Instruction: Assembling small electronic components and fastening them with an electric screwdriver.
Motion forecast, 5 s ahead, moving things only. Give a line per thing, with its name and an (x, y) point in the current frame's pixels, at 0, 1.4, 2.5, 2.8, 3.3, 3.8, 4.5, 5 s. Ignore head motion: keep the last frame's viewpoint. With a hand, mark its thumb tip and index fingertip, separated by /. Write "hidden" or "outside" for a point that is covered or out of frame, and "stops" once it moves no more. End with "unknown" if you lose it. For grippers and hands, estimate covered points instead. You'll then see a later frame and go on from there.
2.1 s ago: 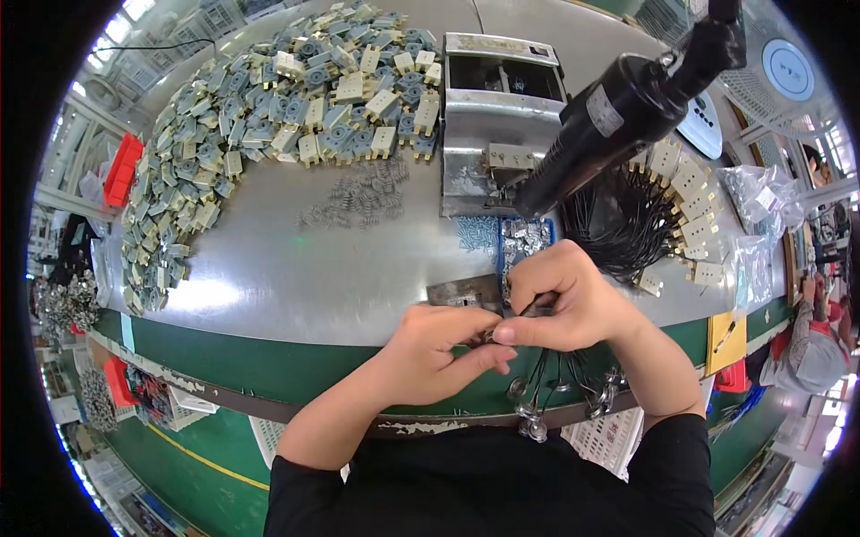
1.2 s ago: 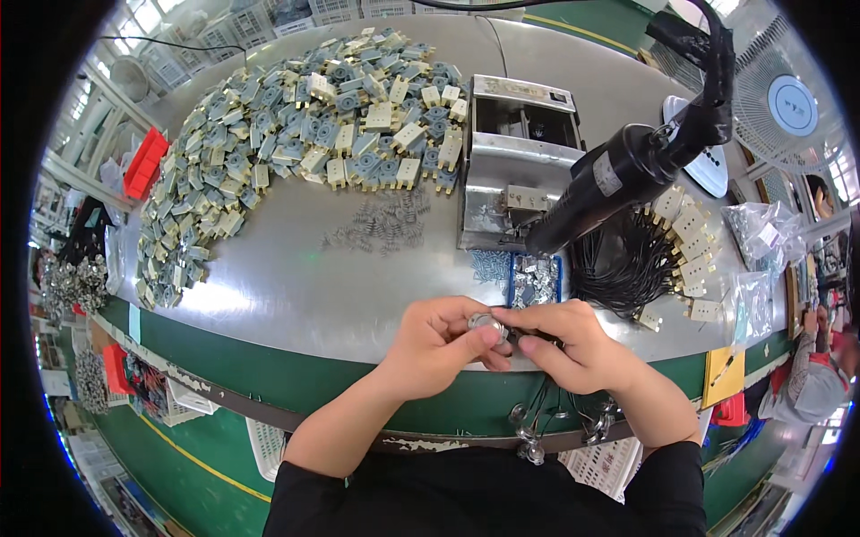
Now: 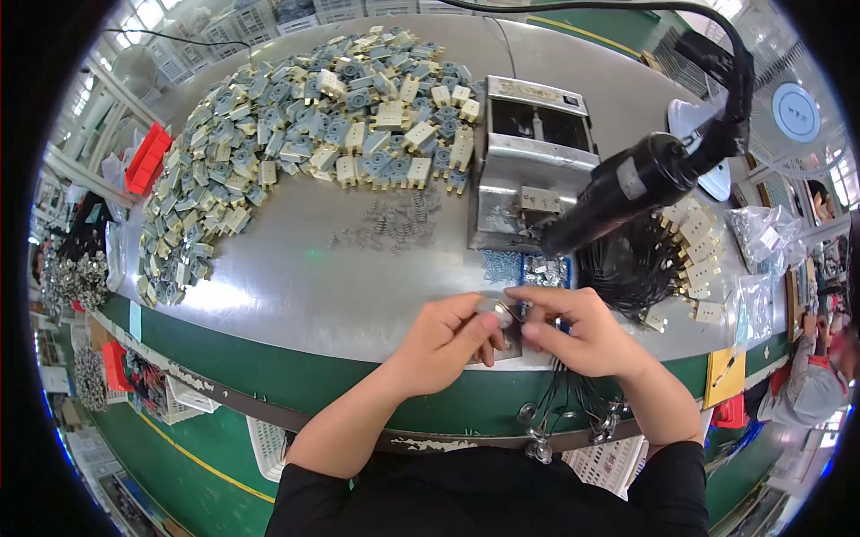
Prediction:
round metal capsule with black lead: (496, 313) (624, 295) (614, 333) (613, 332) (592, 324) (524, 291) (512, 303) (515, 273)
grey and cream switch housing: hidden (310, 262) (490, 336) stops
left hand: (491, 313)/(502, 327) (326, 284)/(315, 234) (494, 352)/(491, 336) (469, 324)/(467, 297) (408, 263)/(405, 252) (487, 315)/(491, 305) (492, 318)/(495, 323) (464, 310)/(469, 295)
right hand: (526, 333)/(509, 297) (573, 311)/(566, 307) (581, 327)/(574, 317) (589, 323)/(579, 320) (580, 326)/(573, 322) (520, 343)/(529, 320) (503, 328)/(513, 315) (508, 298)/(523, 300)

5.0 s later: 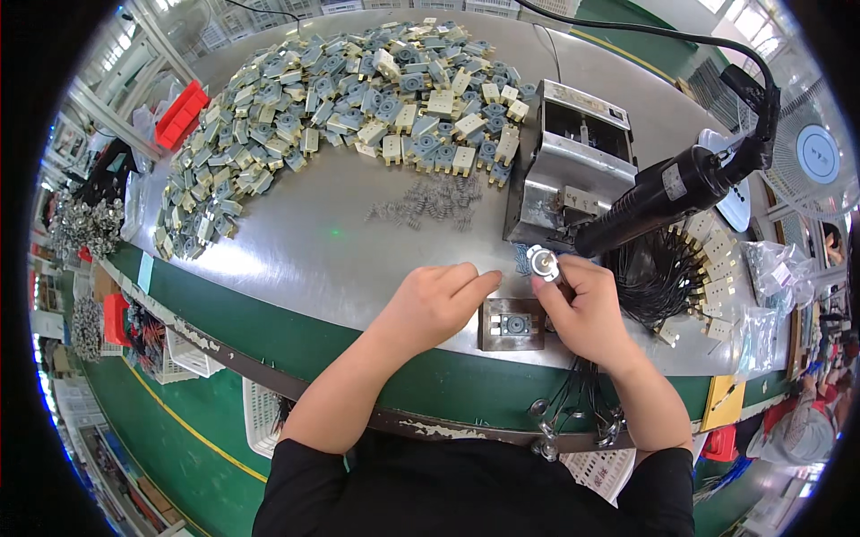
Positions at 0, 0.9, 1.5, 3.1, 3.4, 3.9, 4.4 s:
round metal capsule with black lead: (543, 263) (519, 293) (523, 312) (567, 314) (570, 313) (512, 310) (518, 322)
left hand: (488, 295)/(496, 280) (504, 303)/(520, 264) (503, 323)/(508, 292) (513, 323)/(520, 311) (513, 334)/(514, 320) (520, 340)/(518, 302) (519, 340)/(515, 311)
right hand: (534, 286)/(547, 291) (517, 319)/(520, 303) (525, 330)/(524, 312) (585, 327)/(579, 328) (588, 332)/(576, 322) (545, 316)/(534, 311) (545, 317)/(539, 311)

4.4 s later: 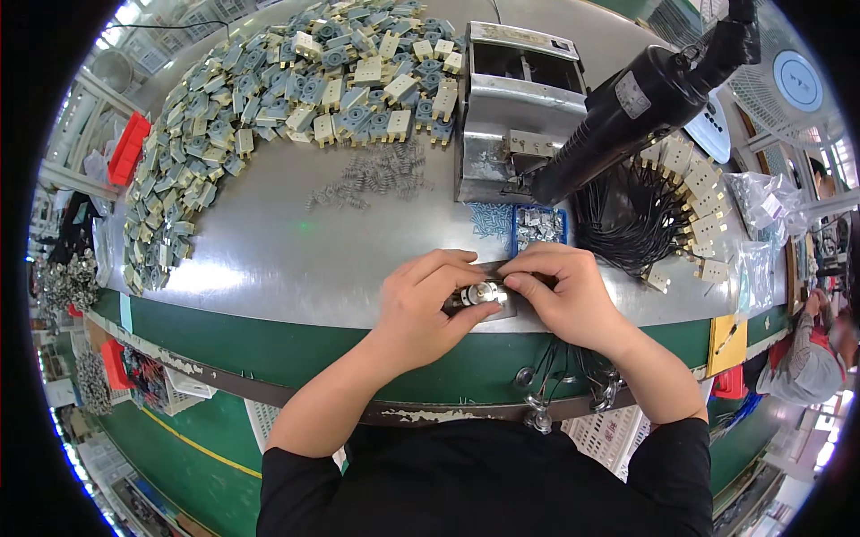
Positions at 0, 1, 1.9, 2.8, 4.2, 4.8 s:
black electric screwdriver: (628, 117) (628, 117) (628, 117) (628, 117) (642, 79) (624, 71)
right hand: (513, 282)/(507, 276) (518, 279)/(507, 270) (519, 269)/(500, 249) (507, 281)/(478, 250) (730, 99)/(625, 25) (704, 87)/(594, 31)

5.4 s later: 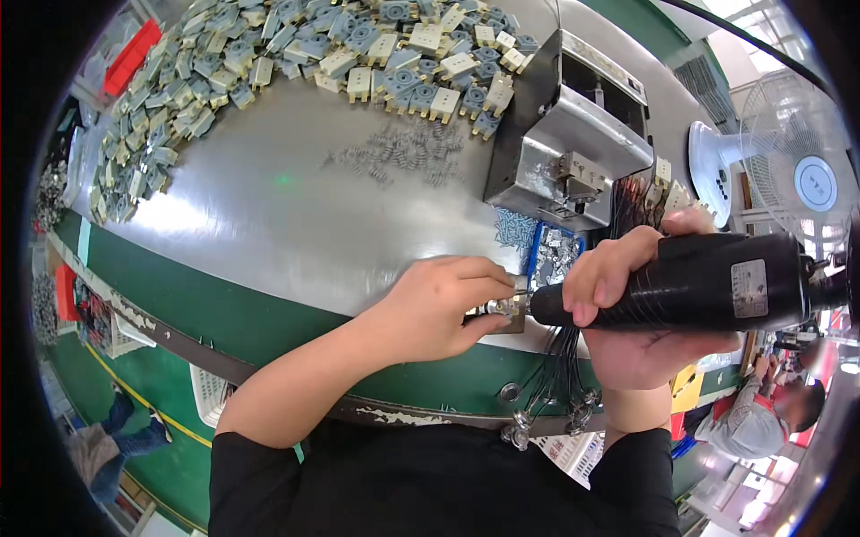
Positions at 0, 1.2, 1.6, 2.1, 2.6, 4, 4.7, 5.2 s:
black electric screwdriver: (679, 283) (657, 318) (722, 191) (704, 171) (695, 175) (642, 304) (688, 212) (676, 183)
round metal capsule with black lead: (503, 307) (499, 304) (491, 308) (491, 308) (491, 309) (489, 307) (496, 311) (504, 330)
grey and cream switch housing: (496, 310) (491, 306) (483, 311) (484, 310) (483, 313) hidden (489, 315) (494, 333)
left hand: (495, 323)/(507, 296) (499, 319)/(506, 295) (497, 325)/(506, 298) (493, 324)/(505, 296) (494, 326)/(505, 298) (495, 325)/(502, 298) (502, 320)/(514, 298) (501, 342)/(510, 324)
right hand: (760, 357)/(665, 190) (713, 410)/(652, 245) (802, 275)/(744, 127) (785, 224)/(709, 107) (784, 225)/(693, 109) (627, 411)/(578, 255) (761, 299)/(690, 136) (546, 352)/(542, 300)

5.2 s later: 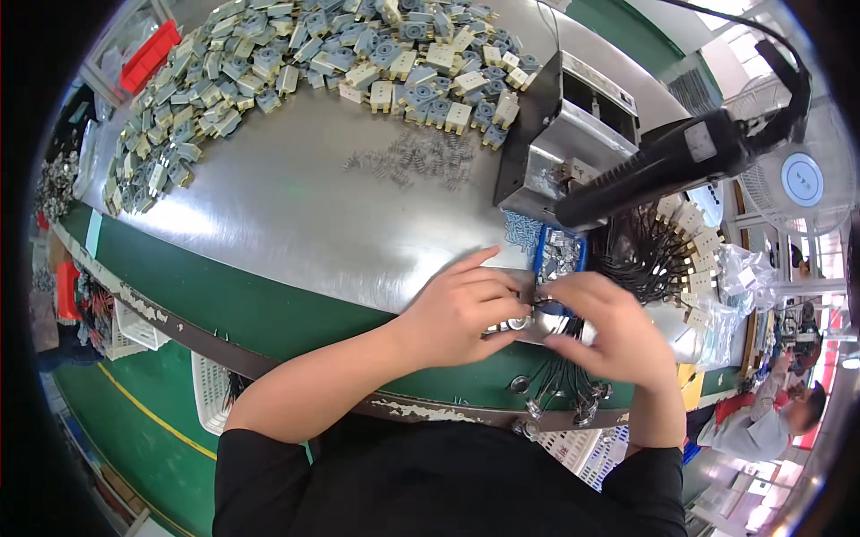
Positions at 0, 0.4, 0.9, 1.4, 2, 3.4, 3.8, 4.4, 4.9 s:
round metal capsule with black lead: (516, 321) (521, 315) (539, 337) hidden hidden hidden hidden hidden hidden
grey and cream switch housing: (507, 325) (514, 318) (538, 339) (695, 232) (689, 219) stops
left hand: (513, 333)/(522, 315) (521, 326)/(520, 306) (529, 358)/(538, 309) (506, 364)/(515, 348) (507, 362)/(513, 353) (558, 410)/(585, 392) (560, 388)/(569, 380) (557, 399)/(557, 388) (535, 401)/(539, 380)
right hand: (555, 338)/(551, 290) (536, 328)/(532, 290) (569, 322)/(576, 301) (674, 226)/(707, 214) (666, 263)/(678, 253) (581, 355)/(586, 330) (583, 357)/(588, 338) (621, 341)/(616, 339) (581, 368)/(579, 353)

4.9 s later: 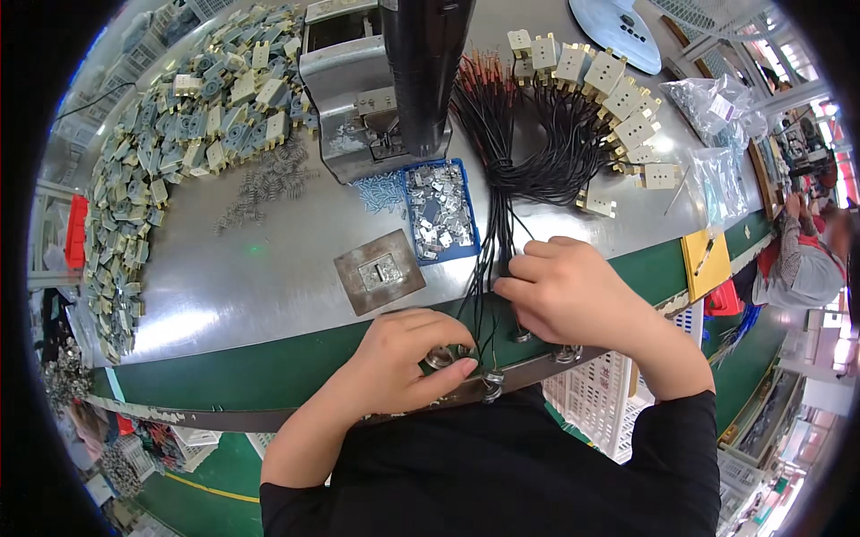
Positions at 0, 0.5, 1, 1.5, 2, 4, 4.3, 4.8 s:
round metal capsule with black lead: hidden (715, 211) (373, 312) (343, 312) (400, 299) (366, 266) (386, 318) (381, 280)
left hand: (472, 369)/(468, 344) (495, 394)/(495, 340) (380, 338)/(381, 280) (332, 328)/(346, 323) (401, 310)/(425, 273) (361, 268)/(362, 251) (367, 300)/(403, 310) (389, 280)/(395, 268)
right hand: (527, 306)/(512, 292) (604, 189)/(593, 186) (413, 277)/(399, 268) (425, 301)/(411, 295) (440, 292)/(442, 271) (412, 283)/(382, 255) (434, 316)/(394, 291) (430, 288)/(382, 263)

